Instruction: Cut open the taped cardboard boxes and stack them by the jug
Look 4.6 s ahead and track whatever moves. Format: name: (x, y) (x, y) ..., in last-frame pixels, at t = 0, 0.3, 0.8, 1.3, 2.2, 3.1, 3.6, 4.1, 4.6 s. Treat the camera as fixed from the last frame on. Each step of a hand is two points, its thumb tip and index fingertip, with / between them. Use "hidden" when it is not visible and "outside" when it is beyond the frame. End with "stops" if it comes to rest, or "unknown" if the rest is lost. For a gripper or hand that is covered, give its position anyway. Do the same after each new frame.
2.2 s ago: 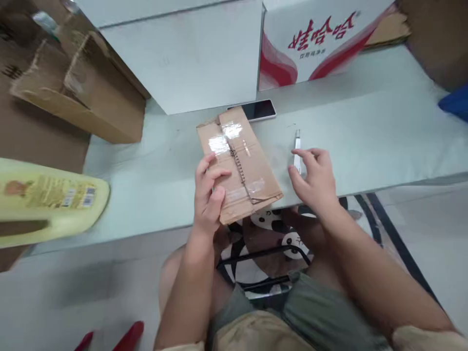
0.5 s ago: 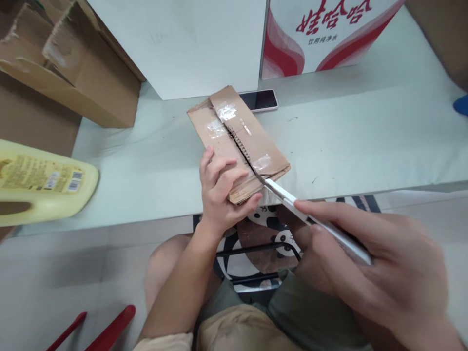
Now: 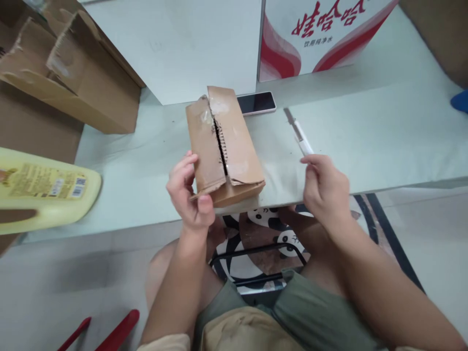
small taped cardboard box: (224, 148) (213, 143) (195, 144) (186, 160) (207, 153) (201, 175) (187, 161) (192, 178) (204, 186)
white utility knife: (301, 138) (290, 154) (282, 146) stops
left hand: (205, 199)/(193, 168) (186, 183)/(180, 181) (135, 178)/(140, 183) (140, 177)/(157, 177) (132, 175)/(125, 169) unknown
right hand: (310, 169)/(299, 163) (277, 181)/(280, 165) (246, 198)/(243, 185) (232, 193)/(227, 169) (247, 175)/(248, 165) (266, 164)/(260, 166) (267, 164)/(275, 146) (272, 162)/(274, 152) (263, 175)/(268, 177)

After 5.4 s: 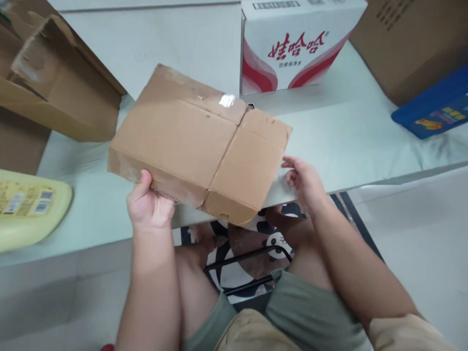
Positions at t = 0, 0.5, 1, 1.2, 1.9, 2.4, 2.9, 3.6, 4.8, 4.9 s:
small taped cardboard box: (199, 144) (376, 112) (331, 30) (331, 30) hidden hidden hidden hidden hidden hidden
taped cardboard box with torn seam: (58, 86) (58, 86) (58, 86) (58, 86) (6, 98) (125, 144) (199, 184) (206, 185) (206, 128) (215, 137)
left hand: (150, 162)/(152, 159) (210, 163)/(186, 144) (235, 174)/(233, 163) (225, 174)/(226, 169) (145, 168)/(142, 170) (50, 200)/(58, 195) (111, 173)/(146, 166) (158, 174)/(155, 156) (170, 162)/(202, 177) (183, 163)/(210, 178)
right hand: (290, 159)/(284, 162) (375, 176)/(377, 188) (366, 80)/(359, 81) (317, 111)/(315, 113) (66, 126)/(13, 86) (149, 159)/(151, 126) (246, 176)/(247, 164) (256, 191)/(254, 180) (243, 213)/(243, 166) (249, 208)/(256, 160)

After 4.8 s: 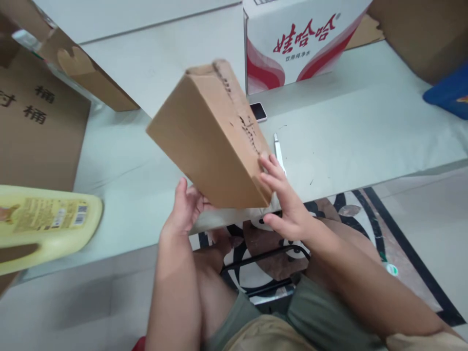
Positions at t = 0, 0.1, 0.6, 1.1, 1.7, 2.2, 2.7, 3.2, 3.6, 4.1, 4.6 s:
white utility knife: (279, 152) (279, 152) (279, 152) (279, 152) (279, 152) (279, 152) (279, 152) (280, 157) (290, 144) (264, 187) (260, 182)
taped cardboard box with torn seam: (216, 137) (226, 143) (233, 139) (219, 141) (207, 147) (205, 148) (205, 150) (203, 153) (203, 154) (209, 153) (209, 153)
left hand: (184, 172)/(214, 183) (196, 171)/(223, 183) (198, 172)/(208, 172) (190, 176)/(183, 166) (207, 199)/(196, 169) (219, 189)/(212, 173) (218, 188)/(210, 172) (216, 188)/(212, 173) (220, 187)/(215, 173) (231, 191)/(224, 175) (232, 191)/(225, 174)
right hand: (260, 220)/(257, 173) (266, 215)/(270, 167) (269, 198)/(267, 164) (256, 193)/(257, 156) (242, 189)/(234, 163) (245, 183)/(230, 164) (246, 187)/(232, 164) (277, 168)/(276, 154) (271, 172)/(277, 158) (265, 199)/(252, 188) (259, 189)/(249, 179)

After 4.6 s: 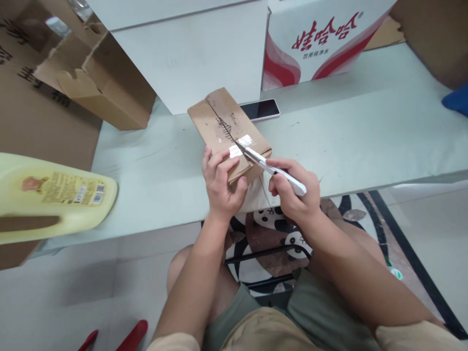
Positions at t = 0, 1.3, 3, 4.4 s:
white utility knife: (273, 170) (289, 147) stops
taped cardboard box with torn seam: (230, 137) (237, 152) (226, 160) hidden
right hand: (273, 175)/(264, 166) (267, 182)/(266, 162) (298, 156)/(297, 153) unknown

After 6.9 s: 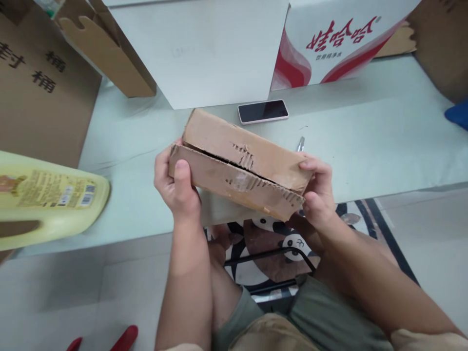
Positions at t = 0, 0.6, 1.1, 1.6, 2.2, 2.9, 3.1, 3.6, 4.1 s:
white utility knife: (301, 146) (301, 146) (301, 146) (301, 146) (301, 146) (301, 146) (301, 146) (301, 146) (299, 159)
brown cardboard box with shiny tape: (240, 166) (237, 172) (231, 188) (243, 183) (251, 178) (255, 205) (254, 205) (254, 204) (250, 204)
right hand: (299, 193)/(292, 167) (286, 201)/(290, 163) (289, 209)/(279, 162) (293, 219)/(273, 191) (280, 196)/(284, 152) (282, 211)/(266, 198) (283, 207)/(268, 196) (285, 203)/(265, 189) (288, 176)/(287, 173)

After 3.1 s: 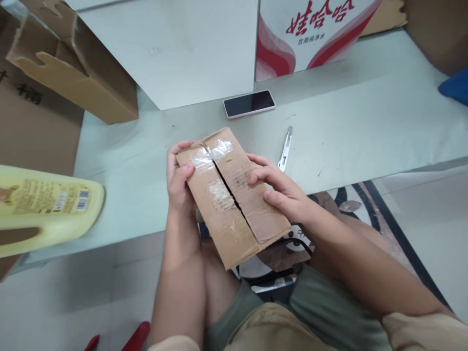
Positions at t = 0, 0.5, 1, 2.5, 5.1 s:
white utility knife: (285, 149) (285, 149) (285, 149) (243, 200) hidden
brown cardboard box with shiny tape: (233, 197) (233, 196) (234, 197) (231, 200) (223, 156)
left hand: (196, 163)/(186, 147) (196, 162)/(187, 148) (196, 160)/(188, 147) (196, 164)/(192, 148) (153, 156)/(174, 146)
right hand: (259, 197)/(248, 188) (263, 193)/(246, 181) (277, 167)/(277, 164) (238, 202)/(225, 193) (269, 183)/(267, 145)

